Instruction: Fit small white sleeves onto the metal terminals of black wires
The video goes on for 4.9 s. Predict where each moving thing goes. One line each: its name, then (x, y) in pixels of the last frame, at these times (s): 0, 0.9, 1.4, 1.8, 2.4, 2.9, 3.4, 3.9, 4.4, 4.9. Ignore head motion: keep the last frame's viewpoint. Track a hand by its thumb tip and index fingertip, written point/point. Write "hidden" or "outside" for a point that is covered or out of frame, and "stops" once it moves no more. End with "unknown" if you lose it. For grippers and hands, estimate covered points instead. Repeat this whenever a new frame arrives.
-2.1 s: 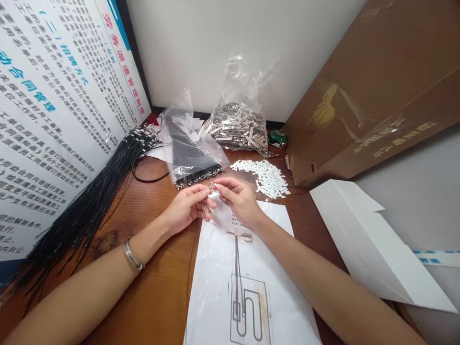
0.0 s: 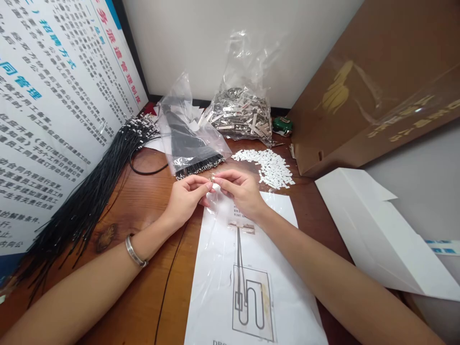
small white sleeve: (213, 178) (212, 180) (212, 180) (212, 181) (212, 181) (212, 182) (211, 183) (213, 185) stops
right hand: (214, 180)/(215, 178) (212, 181)/(213, 181) (213, 181)/(214, 181) (212, 181)/(213, 181) (213, 182)/(214, 182) (212, 183)/(214, 183) (212, 183)/(213, 185) (212, 182)/(215, 186) stops

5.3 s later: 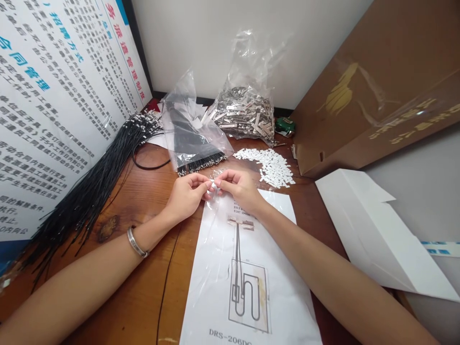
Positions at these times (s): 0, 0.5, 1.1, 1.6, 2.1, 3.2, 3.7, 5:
left hand: (215, 183)/(212, 187) (215, 183)/(211, 187) (212, 179)/(210, 182) (213, 180)/(211, 184) (217, 182)/(211, 184) (215, 180)/(211, 184) (216, 182)/(213, 186) (203, 171)/(206, 168)
right hand: (213, 182)/(216, 185) (212, 182)/(215, 186) (213, 179)/(214, 182) (212, 179)/(215, 183) (212, 180)/(215, 184) (213, 178)/(216, 182) (213, 180)/(216, 184) (282, 152)/(278, 153)

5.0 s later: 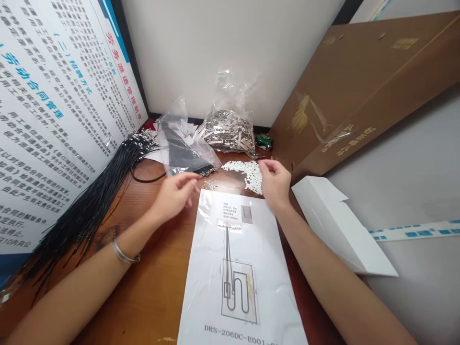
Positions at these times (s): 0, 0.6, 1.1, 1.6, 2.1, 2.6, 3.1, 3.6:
left hand: (196, 181)/(199, 179) (166, 176)/(166, 174) (183, 188)/(184, 181) (187, 187)/(184, 178) (185, 187)/(184, 175) (180, 187)/(183, 179) stops
right hand: (261, 164)/(258, 165) (250, 189)/(244, 189) (223, 184)/(219, 185) (195, 178)/(194, 181) (195, 178)/(193, 181) (197, 176)/(195, 180) (197, 178)/(196, 181) (196, 180)/(195, 184)

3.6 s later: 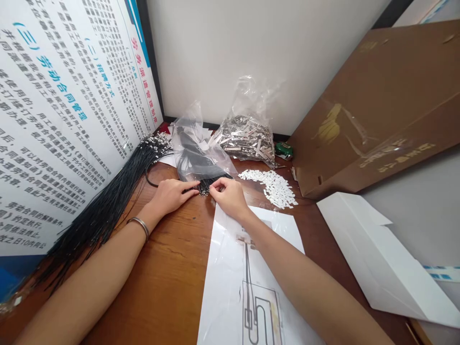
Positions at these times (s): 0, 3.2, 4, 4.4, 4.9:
thin black wire with metal terminal: hidden (226, 265) (201, 270) (201, 264) (204, 266)
right hand: (212, 188)/(211, 192) (278, 187)/(286, 197) (228, 192)/(226, 196) (224, 198)/(222, 193) (223, 198)/(221, 194)

